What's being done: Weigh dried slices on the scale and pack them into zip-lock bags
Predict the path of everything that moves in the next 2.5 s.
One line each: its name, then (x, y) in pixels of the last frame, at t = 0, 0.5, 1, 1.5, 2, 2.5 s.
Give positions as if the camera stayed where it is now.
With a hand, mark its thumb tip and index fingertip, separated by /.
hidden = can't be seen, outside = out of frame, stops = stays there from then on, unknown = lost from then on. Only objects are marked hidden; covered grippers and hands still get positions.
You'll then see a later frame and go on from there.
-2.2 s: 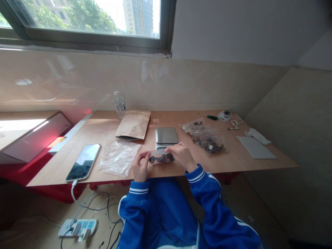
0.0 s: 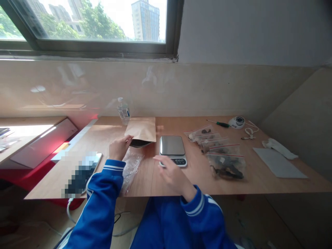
brown kraft paper pouch: (141, 131) (142, 135) (141, 138) stops
handful of dried slices: hidden hidden hidden (144, 153) (171, 145) (169, 143)
left hand: (131, 140)/(132, 138) (139, 146)/(140, 146) (138, 149)/(140, 149) (136, 148)/(137, 146) (135, 147)/(136, 146) (134, 148)/(134, 146)
right hand: (163, 162)/(157, 154) (140, 148)/(137, 148) unknown

